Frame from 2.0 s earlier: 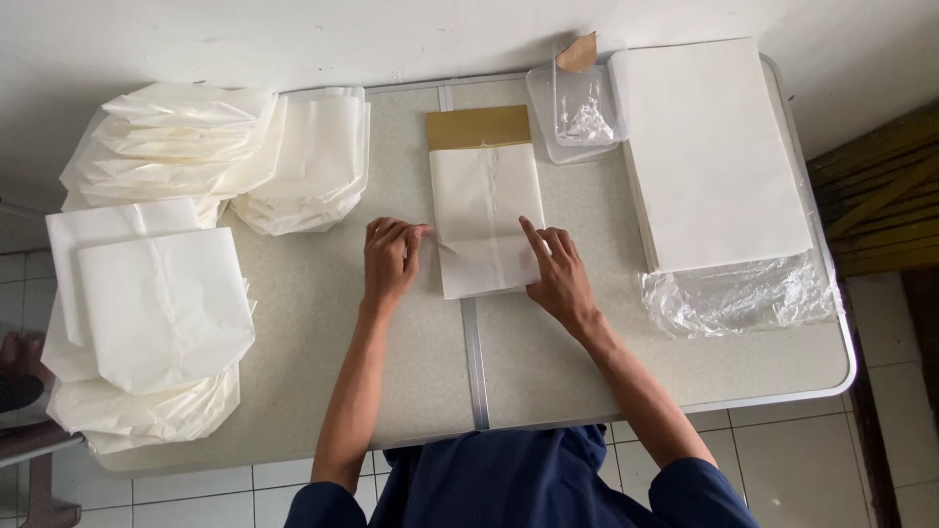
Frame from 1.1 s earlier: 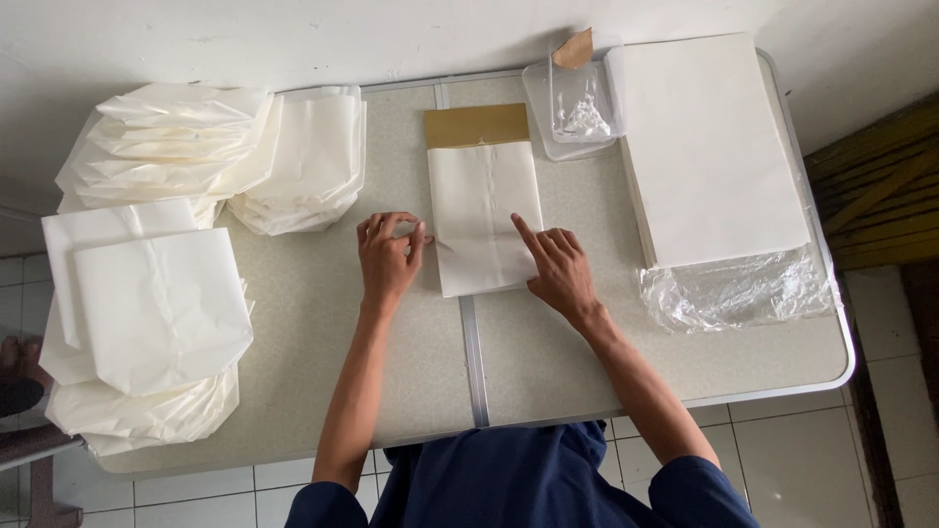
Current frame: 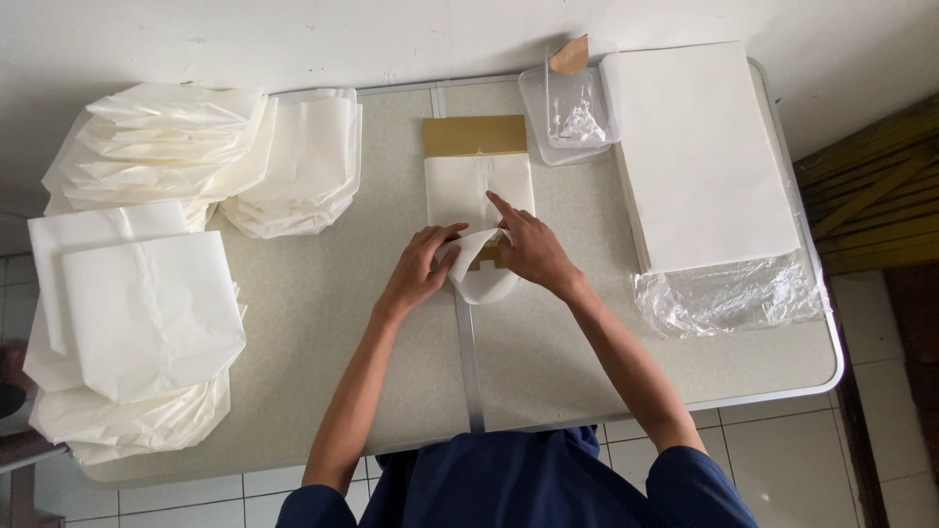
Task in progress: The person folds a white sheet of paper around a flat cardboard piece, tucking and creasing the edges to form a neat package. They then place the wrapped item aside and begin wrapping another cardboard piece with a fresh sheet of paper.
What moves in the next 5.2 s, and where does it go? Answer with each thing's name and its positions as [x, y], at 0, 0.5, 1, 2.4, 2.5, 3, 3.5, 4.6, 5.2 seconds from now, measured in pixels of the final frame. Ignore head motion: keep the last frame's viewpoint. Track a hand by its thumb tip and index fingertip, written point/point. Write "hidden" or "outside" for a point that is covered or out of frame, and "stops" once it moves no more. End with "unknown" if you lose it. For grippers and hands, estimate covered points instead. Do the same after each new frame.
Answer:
left hand: [458, 247]/[468, 227] [465, 226]/[464, 232] [483, 221]/[481, 214] [473, 210]/[459, 226] [474, 209]/[460, 229] [473, 214]/[461, 227] [474, 209]/[463, 230] [494, 230]/[480, 216] [478, 211]/[470, 227]
right hand: [506, 242]/[491, 194] [490, 239]/[483, 184] [502, 212]/[487, 191] [484, 217]/[490, 188] [489, 214]/[490, 187] [496, 215]/[493, 188] [501, 211]/[496, 184] [501, 205]/[497, 174] [487, 200]/[490, 167]

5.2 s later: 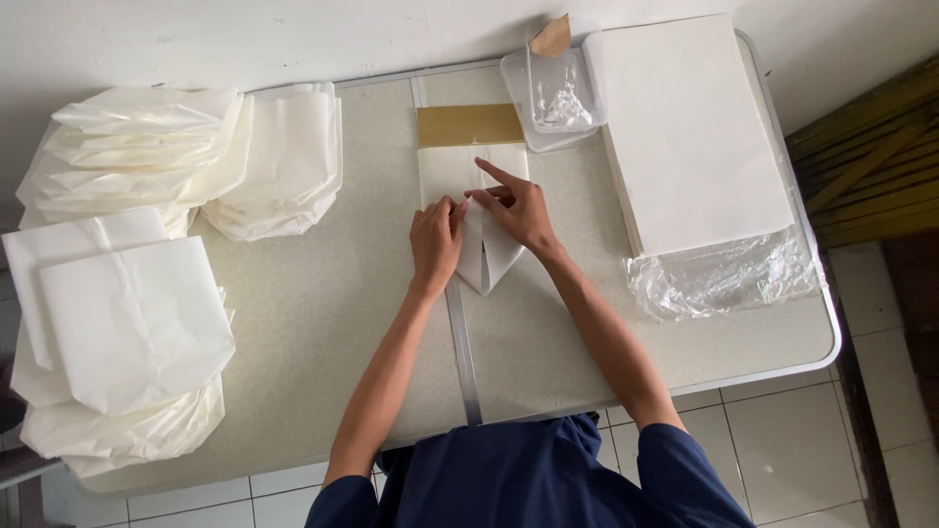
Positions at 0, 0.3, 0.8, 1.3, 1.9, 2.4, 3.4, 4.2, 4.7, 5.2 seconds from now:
flat brown cardboard piece: [469, 126] [464, 128] [462, 126] [458, 124] [457, 124] [467, 124] [467, 123] [465, 127] [448, 120] [446, 119]
left hand: [465, 203]/[459, 219] [459, 201]/[454, 220] [450, 209]/[454, 212] [464, 217]/[464, 199] [465, 212]/[462, 204] [440, 204]/[447, 191] [448, 236]/[458, 209] [502, 297]/[485, 220] [495, 241]/[481, 208] [491, 238]/[482, 199]
right hand: [474, 191]/[476, 157] [482, 190]/[478, 159] [482, 182]/[471, 152] [477, 184]/[454, 165] [471, 190]/[464, 178] [476, 186]/[476, 162] [478, 184]/[487, 144] [482, 185]/[490, 142] [538, 157]/[515, 143] [518, 216]/[509, 157]

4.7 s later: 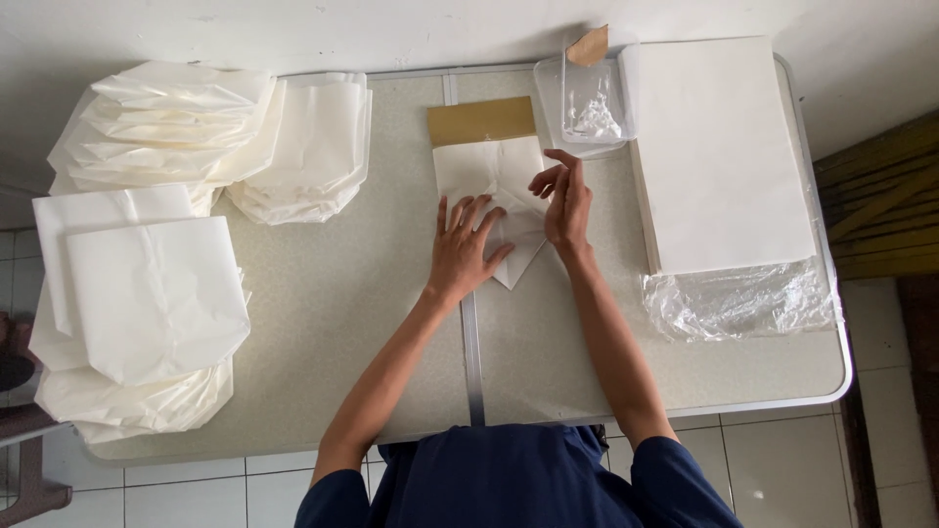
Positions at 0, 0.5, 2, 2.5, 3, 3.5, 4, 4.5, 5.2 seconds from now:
left hand: [516, 247]/[505, 212] [512, 244]/[507, 204] [501, 233]/[500, 206] [502, 234]/[501, 206] [503, 234]/[501, 205] [503, 233]/[501, 204] [503, 234]/[501, 204] [494, 227]/[501, 203] [476, 217]/[474, 204]
right hand: [569, 168]/[547, 152] [540, 223]/[538, 164] [571, 156]/[604, 126] [579, 150]/[602, 120] [508, 198]/[500, 181] [510, 195]/[498, 182] [512, 196]/[498, 182] [513, 196]/[500, 177] [518, 212]/[526, 166]

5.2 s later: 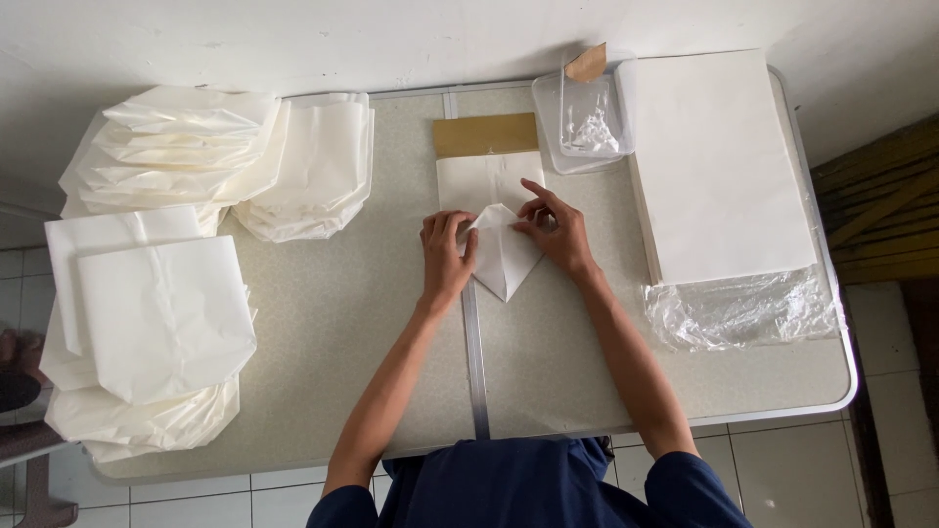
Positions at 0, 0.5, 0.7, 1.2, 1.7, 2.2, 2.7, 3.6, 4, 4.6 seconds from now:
left hand: [476, 231]/[473, 219] [486, 226]/[477, 223] [488, 225]/[482, 214] [490, 231]/[484, 232] [474, 231]/[485, 228] [469, 230]/[483, 214] [460, 213]/[476, 202] [484, 230]/[489, 222] [496, 240]/[492, 222] [485, 224]/[489, 222]
right hand: [517, 226]/[523, 180] [510, 231]/[518, 185] [509, 228]/[523, 184] [518, 236]/[518, 191] [518, 243]/[506, 211] [509, 239]/[502, 206] [511, 230]/[511, 204] [489, 253]/[497, 208] [496, 250]/[505, 195] [495, 256]/[506, 187]

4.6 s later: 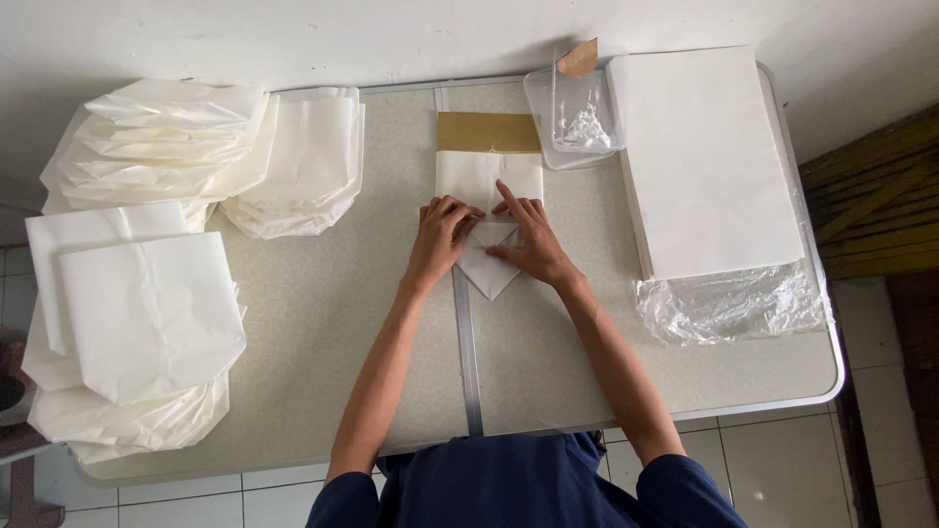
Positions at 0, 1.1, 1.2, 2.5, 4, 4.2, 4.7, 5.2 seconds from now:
flat brown cardboard piece: [489, 132] [488, 132] [487, 131] [488, 132] [477, 125] [477, 125] [470, 120] [470, 121]
left hand: [477, 221]/[482, 218] [494, 248]/[483, 224] [494, 249]/[482, 226] [487, 241]/[486, 223] [479, 222]/[479, 211] stops
right hand: [487, 253]/[499, 183] [498, 239]/[506, 190] [501, 236]/[508, 187] [487, 245]/[491, 200] [572, 160]/[591, 130] [572, 160]/[586, 135] [511, 212]/[502, 201] [521, 273]/[491, 278]

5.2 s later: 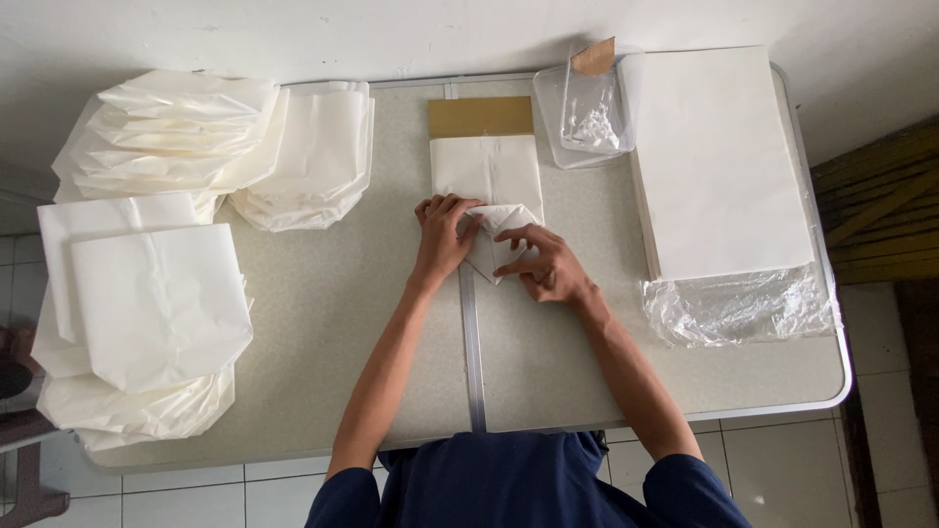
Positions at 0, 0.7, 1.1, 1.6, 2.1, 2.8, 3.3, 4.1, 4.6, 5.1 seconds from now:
right hand: [527, 271]/[498, 275] [515, 279]/[495, 284] [516, 282]/[490, 284] [517, 283]/[495, 287] [510, 274]/[494, 255] [502, 270]/[483, 262] [505, 283]/[470, 255] [488, 292]/[474, 275] [493, 291]/[475, 282] [494, 287]/[477, 284]

